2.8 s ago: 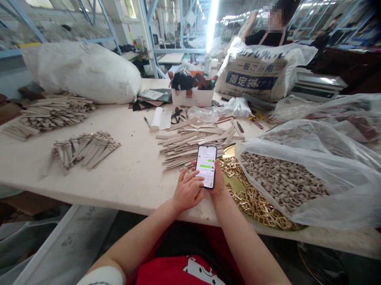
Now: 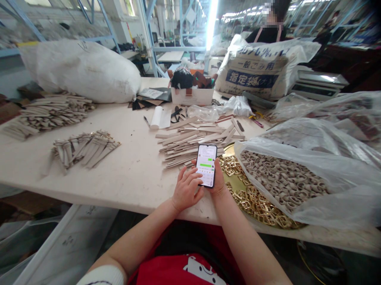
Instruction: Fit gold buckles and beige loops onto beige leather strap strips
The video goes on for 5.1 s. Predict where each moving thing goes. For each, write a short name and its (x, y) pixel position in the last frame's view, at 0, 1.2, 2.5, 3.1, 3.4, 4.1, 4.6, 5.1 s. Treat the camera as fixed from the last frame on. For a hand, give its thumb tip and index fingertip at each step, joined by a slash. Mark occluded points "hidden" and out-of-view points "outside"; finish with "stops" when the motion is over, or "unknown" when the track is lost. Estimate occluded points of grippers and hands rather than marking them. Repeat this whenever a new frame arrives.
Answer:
left hand: (201, 188)/(203, 185) (199, 183)/(200, 180) (205, 190)/(207, 185) (208, 187)/(210, 181) (209, 187)/(210, 180) (195, 175)/(198, 170) stops

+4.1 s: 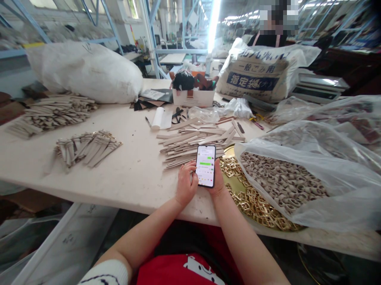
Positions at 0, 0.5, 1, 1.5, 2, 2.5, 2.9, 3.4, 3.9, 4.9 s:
left hand: (195, 175)/(198, 170) (193, 174)/(197, 170) (195, 176)/(199, 172) (199, 181)/(204, 181) (192, 173)/(198, 175) (196, 177)/(200, 180) (195, 175)/(198, 176) (193, 173)/(196, 174) (193, 173)/(196, 174) (199, 179)/(202, 180)

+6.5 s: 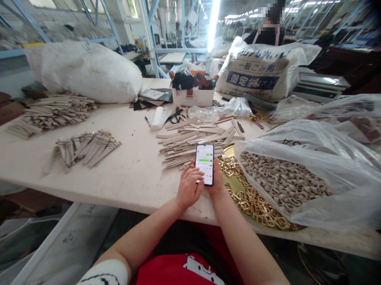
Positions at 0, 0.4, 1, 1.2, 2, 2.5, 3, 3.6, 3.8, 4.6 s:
left hand: (202, 182)/(204, 181) (195, 177)/(199, 176) (199, 179)/(203, 181) (201, 181)/(204, 182) (203, 183)/(206, 184) (205, 184)/(207, 185) (205, 185)/(207, 184) (209, 189)/(208, 182) (204, 184)/(203, 177) (195, 164)/(193, 159)
right hand: (215, 158)/(199, 158) (215, 158)/(200, 157) (215, 159)/(199, 157) (216, 159)/(200, 157) (214, 159)/(199, 159) (215, 159)/(198, 159) (214, 159)/(197, 161) (211, 161)/(193, 164) (211, 160)/(195, 162) (208, 160)/(194, 161)

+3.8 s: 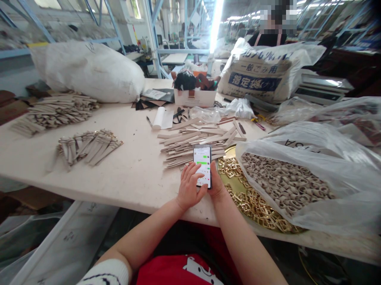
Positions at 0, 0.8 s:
left hand: (205, 185)/(204, 177) (196, 165)/(194, 160)

